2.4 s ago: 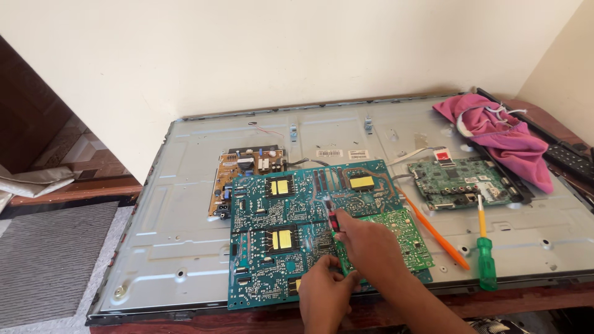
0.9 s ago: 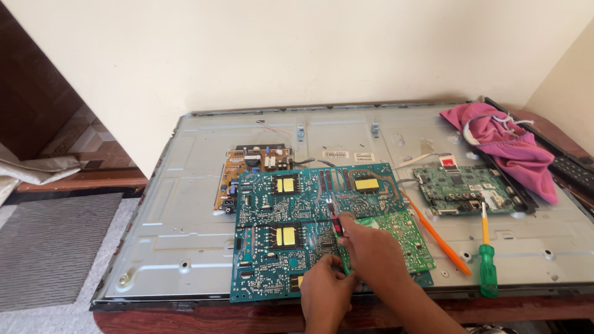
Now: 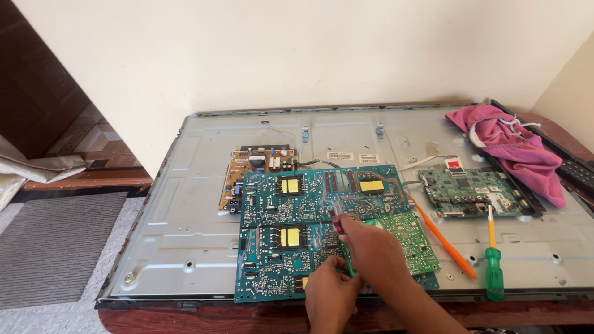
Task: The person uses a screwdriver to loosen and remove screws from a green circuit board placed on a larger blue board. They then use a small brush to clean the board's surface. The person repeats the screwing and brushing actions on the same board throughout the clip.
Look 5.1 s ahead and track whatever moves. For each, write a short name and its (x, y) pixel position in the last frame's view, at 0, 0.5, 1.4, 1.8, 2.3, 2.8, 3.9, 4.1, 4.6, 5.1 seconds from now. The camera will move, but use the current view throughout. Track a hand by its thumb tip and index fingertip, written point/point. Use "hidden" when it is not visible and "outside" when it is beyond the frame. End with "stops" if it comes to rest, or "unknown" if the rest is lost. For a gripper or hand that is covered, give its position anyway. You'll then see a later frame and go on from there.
red and black screwdriver: (337, 223) (347, 225) (340, 227) (340, 226) (339, 226) (342, 231) (344, 228) (374, 221) (470, 230) hidden
orange toothbrush: (444, 240) (444, 240) (444, 240) (444, 240) (444, 240) (444, 240) (444, 240) (444, 240) (444, 240) (456, 223)
left hand: (364, 277)/(350, 273) (364, 274)/(348, 269) (364, 275)/(346, 270) (364, 275)/(346, 270) (369, 280)/(350, 277) (366, 279)/(349, 275) (366, 275)/(348, 271) (367, 274)/(351, 270) (368, 273)/(348, 270) (353, 265)/(349, 267)
right hand: (343, 234)/(348, 228) (351, 243)/(350, 219) (347, 241)/(349, 228) (343, 238)/(348, 230) (344, 238)/(349, 228) (347, 243)/(349, 229) (347, 241)/(354, 234) (366, 237)/(372, 226) (455, 245)/(459, 233) (467, 233)/(457, 221)

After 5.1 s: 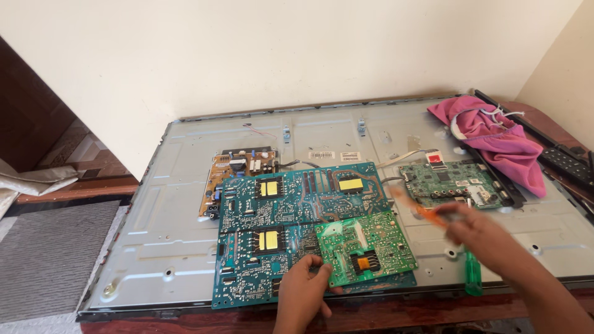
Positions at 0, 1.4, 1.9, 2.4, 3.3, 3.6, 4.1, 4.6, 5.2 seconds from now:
orange toothbrush: (431, 216) (383, 252) (395, 229) (358, 255) (364, 270) (419, 243) (412, 246) (370, 257) (414, 218)
right hand: (442, 226)/(433, 213) (396, 266)/(382, 250) (397, 242)/(389, 232) (372, 259)/(354, 243) (387, 273)/(374, 261) (429, 252)/(415, 237) (423, 258)/(409, 244) (383, 266)/(370, 247) (418, 231)/(423, 226)

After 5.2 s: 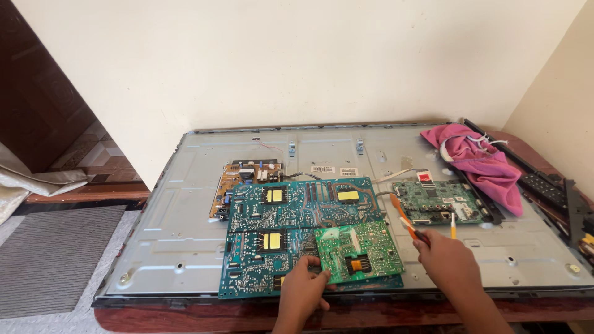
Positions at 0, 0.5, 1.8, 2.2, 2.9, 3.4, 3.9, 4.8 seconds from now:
red and black screwdriver: hidden hidden (356, 236) (350, 237) (343, 232) (330, 228) (327, 228) (325, 231)
orange toothbrush: (411, 230) (407, 237) (422, 251) stops
left hand: (328, 272)/(320, 266) (327, 281)/(316, 265) (336, 267)/(314, 252) (343, 275)/(321, 255) (346, 280)/(316, 245) (347, 284)/(319, 246) (347, 284)/(319, 247) (348, 279)/(324, 253)
right hand: (414, 242)/(420, 239) (405, 235)/(409, 237) (342, 249)/(342, 246) (339, 251)/(339, 242) (337, 243)/(341, 234) (328, 241)/(334, 232) (326, 240)/(333, 233) (327, 240)/(328, 234)

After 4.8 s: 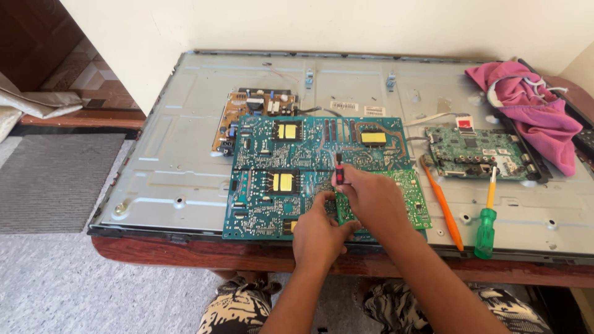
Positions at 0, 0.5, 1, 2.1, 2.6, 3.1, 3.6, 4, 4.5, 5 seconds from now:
red and black screwdriver: (340, 173) (343, 172) (338, 171) (336, 173) (340, 172) (341, 171) (337, 176) (337, 177) (362, 170) (408, 168)
right hand: (341, 183)/(342, 177) (340, 187)/(344, 180) (341, 180)/(345, 176) (342, 182)/(345, 176) (340, 185)/(341, 178) (341, 183)/(343, 177) (340, 189)/(341, 181) (339, 191)/(337, 177) (357, 188)/(360, 180) (388, 177)/(395, 162)

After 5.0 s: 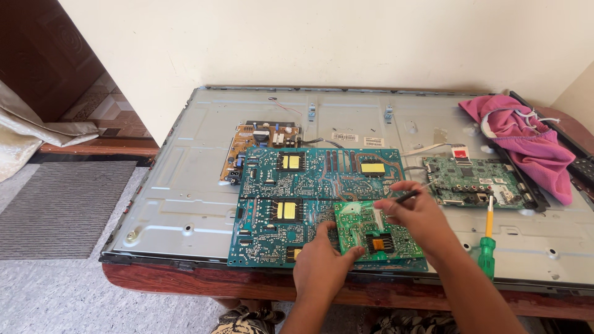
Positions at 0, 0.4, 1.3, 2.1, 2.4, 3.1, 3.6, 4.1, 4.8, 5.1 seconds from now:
red and black screwdriver: (405, 197) (378, 199) (366, 200) (361, 195) (359, 192) (360, 195) (364, 200) (366, 203) (368, 204) (375, 199)
right hand: (386, 205)/(392, 190) (368, 215)/(373, 204) (360, 214)/(369, 205) (354, 208)/(364, 193) (353, 207)/(363, 186) (352, 208)/(362, 192) (358, 216)/(367, 198) (359, 220)/(364, 206) (358, 215)/(367, 204) (365, 215)/(373, 202)

